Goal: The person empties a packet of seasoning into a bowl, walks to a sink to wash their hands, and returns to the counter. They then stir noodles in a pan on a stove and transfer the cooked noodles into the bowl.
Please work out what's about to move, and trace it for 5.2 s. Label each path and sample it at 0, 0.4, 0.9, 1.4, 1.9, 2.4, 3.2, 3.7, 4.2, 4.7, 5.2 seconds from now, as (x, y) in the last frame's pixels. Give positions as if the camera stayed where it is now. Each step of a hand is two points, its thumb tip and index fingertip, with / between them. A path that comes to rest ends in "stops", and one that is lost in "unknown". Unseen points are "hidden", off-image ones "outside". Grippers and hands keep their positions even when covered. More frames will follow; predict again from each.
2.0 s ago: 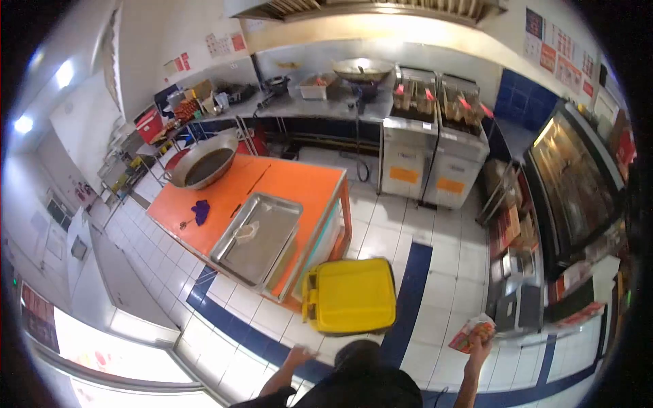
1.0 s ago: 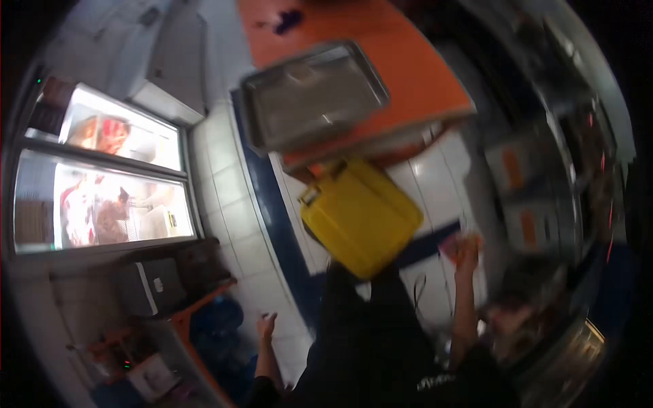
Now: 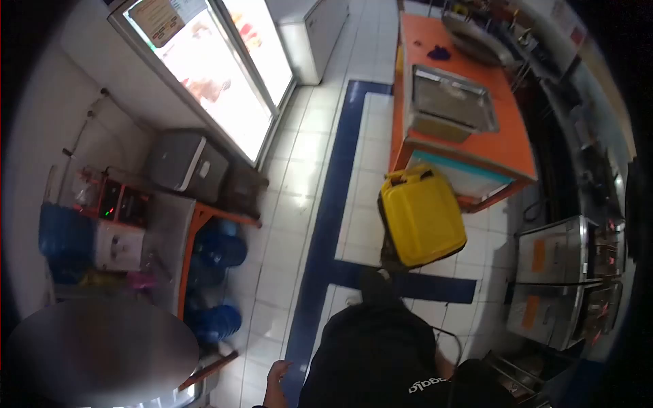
left hand: (293, 359)/(290, 362) (314, 223)/(311, 219) (246, 186)/(241, 192) (267, 97)/(264, 103) (320, 27)/(317, 32) (326, 25)/(322, 30) outside/(354, 2) outside outside outside outside
right hand: (428, 340)/(433, 339) (416, 282)/(422, 285) (354, 141)/(360, 142) (355, 87)/(358, 93) (387, 48)/(388, 47) (380, 10)/(380, 13) (411, 6)/(412, 8) outside outside outside outside

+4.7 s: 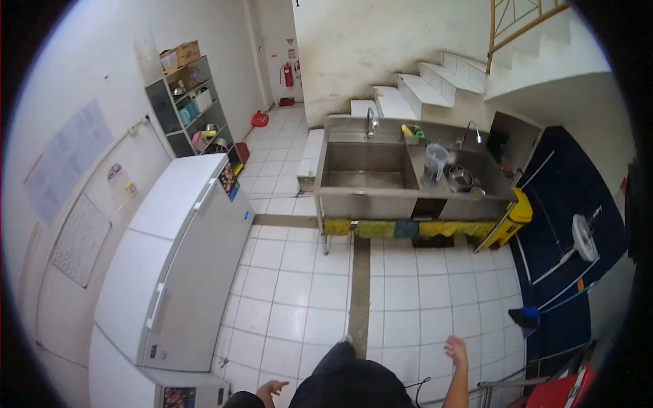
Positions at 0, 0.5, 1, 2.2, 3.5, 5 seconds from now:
yellow sponge: (406, 131) (406, 131) (406, 131) (406, 131) (394, 128) (398, 148)
left hand: (288, 380)/(284, 382) (365, 207)/(362, 211) (343, 155)/(349, 160) (363, 147)/(370, 150) (380, 133)/(384, 138) (372, 147)/(375, 155)
right hand: (451, 338)/(450, 335) (455, 246)/(454, 248) (395, 146)/(394, 145) (374, 142)/(371, 142) (397, 123)/(399, 122) (394, 138)/(397, 141)

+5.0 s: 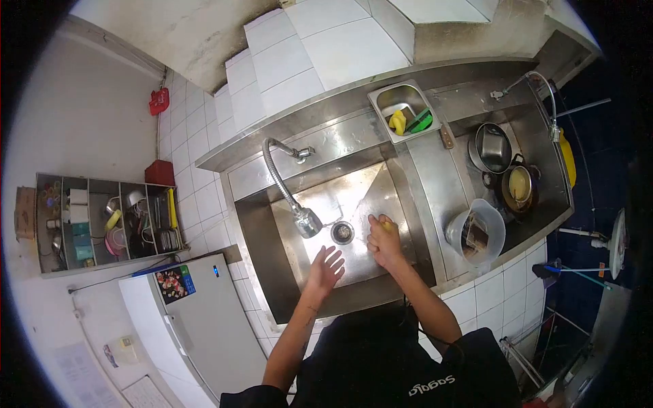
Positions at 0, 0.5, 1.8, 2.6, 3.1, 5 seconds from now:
yellow sponge: (386, 225) (378, 188) (401, 111) (401, 111) (401, 111) hidden
left hand: (323, 245)/(335, 245) (318, 248)/(330, 248) (296, 199)/(315, 193) (304, 202)/(329, 190) (299, 209)/(318, 207) unknown
right hand: (370, 216)/(379, 221) (377, 158)/(382, 169) (307, 225)/(302, 211) (306, 234)/(312, 201) (315, 210)/(308, 217) unknown

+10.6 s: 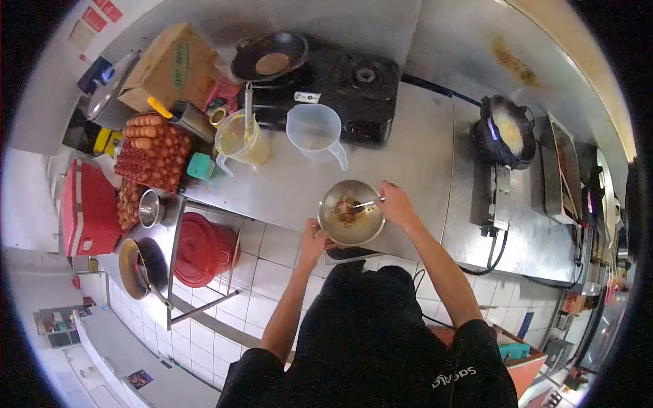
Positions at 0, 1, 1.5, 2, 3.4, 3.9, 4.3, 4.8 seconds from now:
steel bowl of seasoning: (351, 212) (392, 214) (395, 209) (404, 209) (418, 205) stops
metal fork: (365, 203) (412, 208) (415, 203) (425, 214) (527, 133) (533, 139) (523, 139) (525, 137)
yellow noodles: (508, 133) (508, 133) (508, 133) (508, 133) (515, 129) (522, 129) (509, 131) (520, 135)
left hand: (327, 226)/(321, 221) (366, 212)/(362, 206) (373, 204)/(367, 198) (383, 205)/(379, 200) (374, 328)/(364, 322) (363, 305)/(355, 304) (371, 314)/(365, 315) (380, 315)/(376, 316)
right hand: (376, 198)/(381, 188) (428, 223)/(425, 215) (432, 219)/(431, 212) (440, 223)/(439, 216) (537, 136)/(536, 139) (543, 142)/(542, 143) (532, 137)/(532, 139) (532, 137)/(532, 139)

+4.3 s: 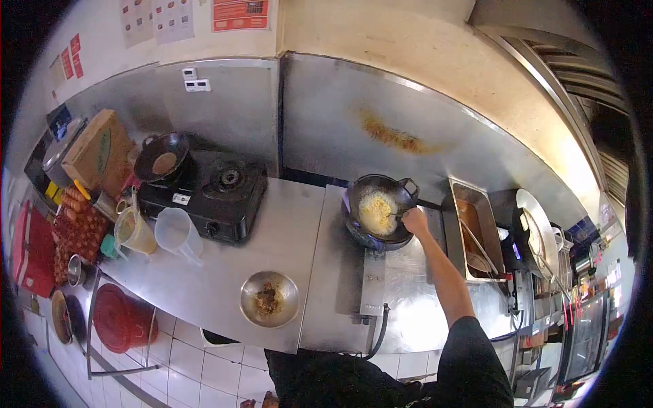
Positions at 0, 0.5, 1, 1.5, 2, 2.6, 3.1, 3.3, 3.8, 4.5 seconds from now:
metal fork: (395, 216) (390, 215) (401, 214) (403, 211) (388, 207) (398, 217) (414, 223) (425, 229) (450, 255) (411, 228)
left hand: (252, 395)/(249, 395) (258, 396)/(257, 397) (264, 390)/(261, 390) (264, 405)/(258, 401) (262, 399)/(255, 397) (264, 400)/(259, 396) (305, 355)/(308, 355) (355, 331)/(356, 330) (372, 320)/(368, 324) (338, 334)/(331, 325)
right hand: (405, 211)/(408, 212) (400, 212)/(401, 214) (414, 212)/(416, 215) (413, 206)/(420, 208) (398, 204)/(402, 210) (412, 212)/(416, 214) (431, 235)/(426, 237) (443, 247)/(435, 248) (467, 275)/(461, 278) (432, 233)/(429, 237)

